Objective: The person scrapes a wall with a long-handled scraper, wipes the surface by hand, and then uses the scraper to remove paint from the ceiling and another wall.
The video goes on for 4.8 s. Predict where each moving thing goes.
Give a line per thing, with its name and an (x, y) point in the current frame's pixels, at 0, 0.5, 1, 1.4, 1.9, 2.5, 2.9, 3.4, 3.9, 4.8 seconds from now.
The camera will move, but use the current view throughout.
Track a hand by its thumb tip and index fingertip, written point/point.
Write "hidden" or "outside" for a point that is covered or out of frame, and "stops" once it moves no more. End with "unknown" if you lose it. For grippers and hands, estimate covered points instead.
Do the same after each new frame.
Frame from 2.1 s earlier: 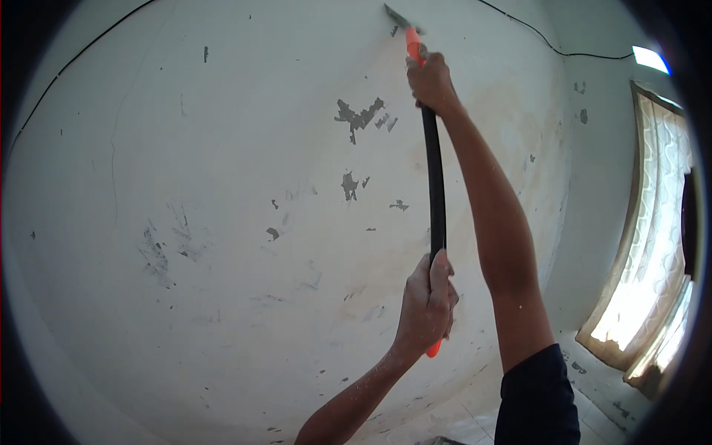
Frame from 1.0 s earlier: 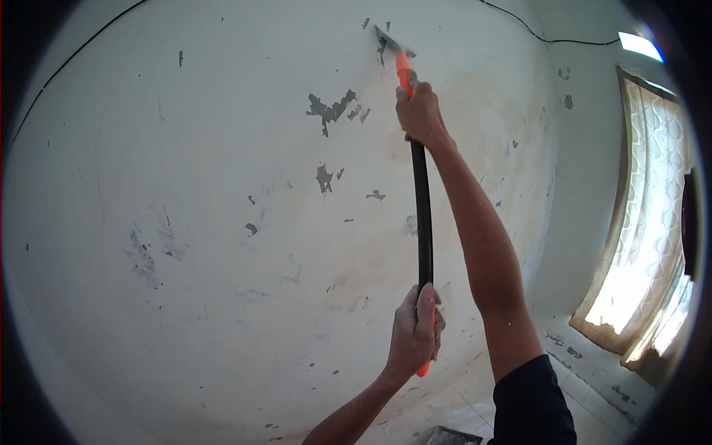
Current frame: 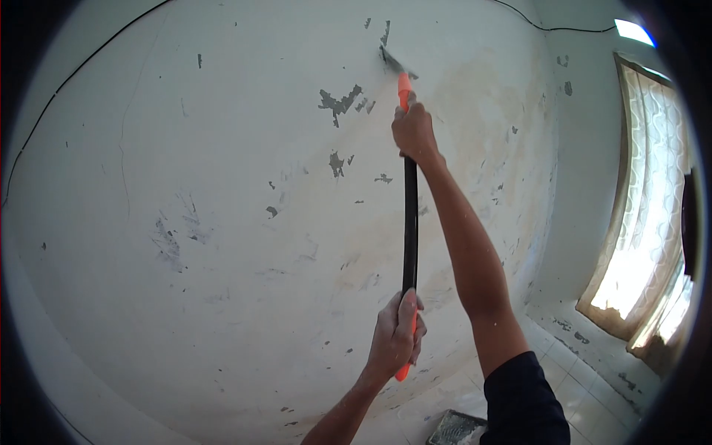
long-handled orange and black scraper: (411, 206) (419, 200) (429, 196) (420, 211) (337, 253) (305, 252) (266, 228) (244, 224) (246, 161) (226, 129)
left hand: (410, 291)/(419, 312) (421, 278)/(430, 299) (436, 272)/(445, 293) (426, 294)/(436, 310) (359, 347)/(377, 361) (332, 350)/(353, 365) (292, 327)/(324, 346) (268, 324)/(300, 344) (252, 245)/(291, 272) (217, 204)/(254, 230)
right hand: (399, 107)/(412, 99) (403, 99)/(420, 87) (406, 94)/(419, 88) (398, 109)/(410, 98) (305, 163)/(323, 130) (272, 150)/(289, 119) (238, 131)/(246, 91) (220, 119)/(229, 79) (218, 61)/(226, 34) (210, 36)/(220, 14)

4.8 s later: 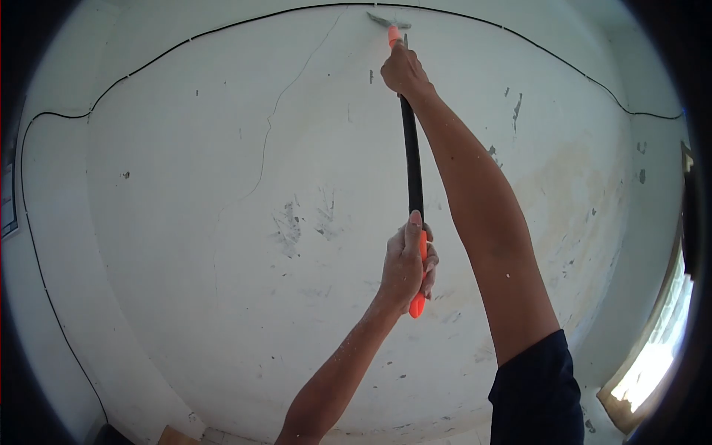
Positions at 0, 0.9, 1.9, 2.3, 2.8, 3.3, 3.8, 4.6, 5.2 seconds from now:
long-handled orange and black scraper: (413, 152) (399, 270) (398, 243) (374, 184) (346, 228) (334, 220) (331, 229) (334, 324) (319, 265)
left hand: (414, 214)/(429, 244) (402, 357)/(416, 379) (410, 332)/(430, 353) (374, 259)/(395, 290) (346, 313)/(365, 342) (331, 303)/(354, 332) (330, 314)/(352, 342) (343, 402)/(360, 417) (322, 351)/(342, 374)
right hand: (395, 61)/(402, 43) (380, 185)/(394, 148) (371, 147)/(383, 116) (353, 90)/(362, 70) (330, 133)/(344, 102) (320, 124)/(335, 93) (316, 134)/(331, 105) (314, 248)/(329, 215) (305, 180)/(317, 149)

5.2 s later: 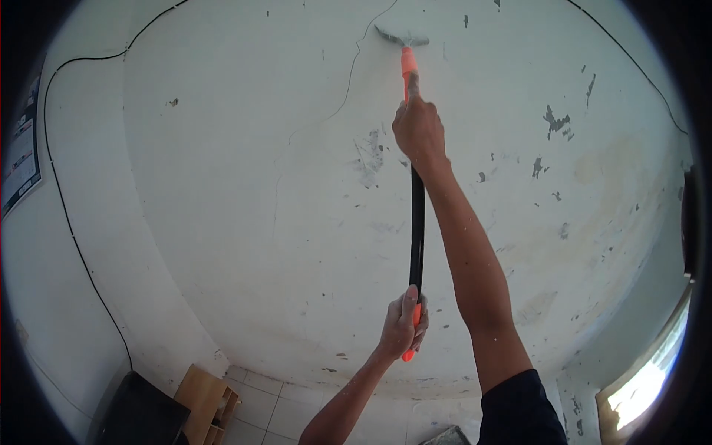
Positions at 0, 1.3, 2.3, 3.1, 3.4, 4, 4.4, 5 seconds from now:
long-handled orange and black scraper: (418, 196) (370, 374) (350, 402) (388, 377) (375, 355) (374, 336) (362, 336) (313, 348)
left hand: (410, 289)/(422, 315) (352, 440)/(351, 435) outside outside outside/(379, 437) (377, 326)/(381, 320) (351, 313)/(360, 306) (291, 322)/(310, 325)
right hand: (404, 107)/(418, 78) (373, 337)/(395, 316) (360, 370)/(382, 353) (394, 351)/(414, 327) (378, 413)/(380, 392) (415, 424)/(408, 401) (416, 420)/(410, 404) (365, 418)/(368, 400)

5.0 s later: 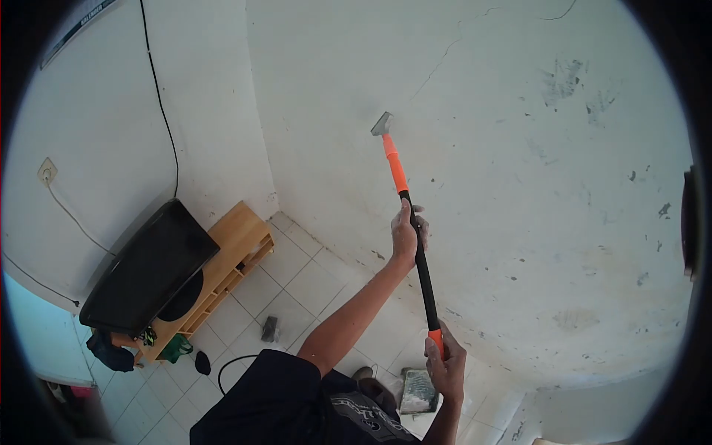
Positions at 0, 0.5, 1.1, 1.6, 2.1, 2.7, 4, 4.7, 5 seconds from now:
long-handled orange and black scraper: (416, 236) (463, 254) (435, 230) (461, 278) (456, 275) (446, 272) (434, 270) (447, 263) (451, 269)
left hand: (404, 195)/(420, 208) (453, 233)/(464, 245) (417, 202)/(427, 215) (451, 253)/(461, 267) (450, 255)/(457, 270) (435, 252)/(445, 266) (419, 251)/(429, 263) (435, 237)/(444, 252) (440, 248)/(448, 261)
right hand: (428, 339)/(437, 320) (494, 339)/(489, 326) (475, 305)/(472, 289) (492, 346)/(491, 333) (489, 346)/(487, 333) (476, 343)/(476, 331) (468, 332)/(468, 321) (478, 334)/(479, 321) (480, 337)/(481, 325)

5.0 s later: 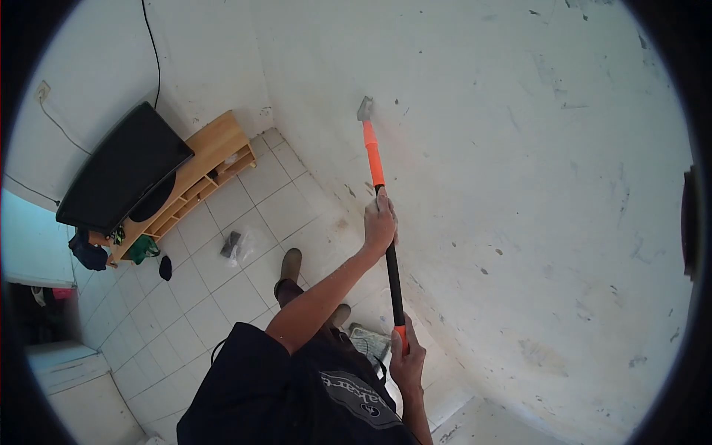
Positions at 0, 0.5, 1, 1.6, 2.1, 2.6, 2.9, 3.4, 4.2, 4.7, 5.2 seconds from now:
long-handled orange and black scraper: (388, 226) (397, 249) (385, 239) (373, 232) (380, 243) (372, 234) (374, 236) (376, 256) (347, 218) (344, 238) (328, 309)
left hand: (383, 192)/(391, 214) (394, 214)/(401, 237) (377, 203)/(385, 222) (366, 202)/(375, 220) (377, 213)/(385, 231) (366, 208)/(375, 223) (367, 206)/(376, 222) (374, 249)/(387, 259) (348, 212)/(354, 221) (346, 236)/(347, 247) (327, 317)/(322, 312)
right hand: (396, 334)/(407, 316) (404, 350)/(413, 334) (395, 336)/(405, 318) (385, 313)/(394, 299) (390, 328)/(400, 313) (384, 302)/(393, 295) (384, 308)/(390, 295) (369, 310)/(375, 299) (338, 250)/(343, 246) (325, 283)/(335, 277) (314, 315)/(317, 317)

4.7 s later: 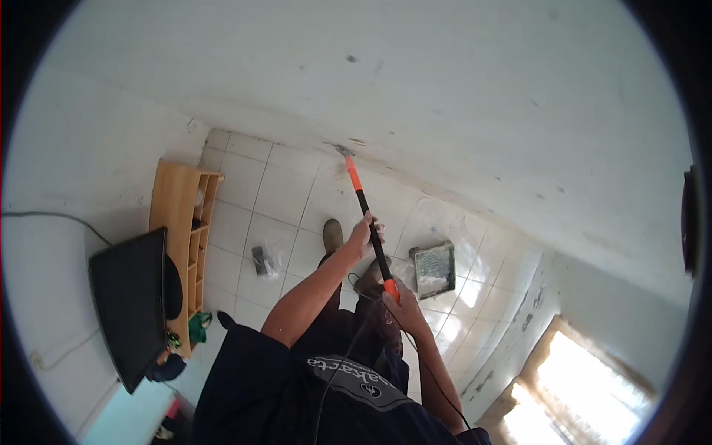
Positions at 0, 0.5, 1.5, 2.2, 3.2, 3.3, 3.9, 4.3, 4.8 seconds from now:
long-handled orange and black scraper: (369, 222) (395, 291) (433, 241) (411, 233) (428, 238) (424, 238) (422, 235) (430, 237) (435, 233)
left hand: (367, 210)/(375, 220) (400, 300)/(391, 296) (379, 258)/(384, 242) (375, 245)/(376, 237) (397, 248)/(394, 244) (390, 251)/(388, 246) (388, 249)/(386, 244) (400, 250)/(397, 247) (405, 244)/(402, 237)
right hand: (387, 294)/(389, 276) (387, 305)/(390, 303) (441, 239)/(433, 236) (422, 227)/(430, 225) (440, 231)/(444, 227) (434, 231)/(439, 227) (429, 228)/(436, 226) (438, 228)/(443, 227) (441, 226)/(448, 226)

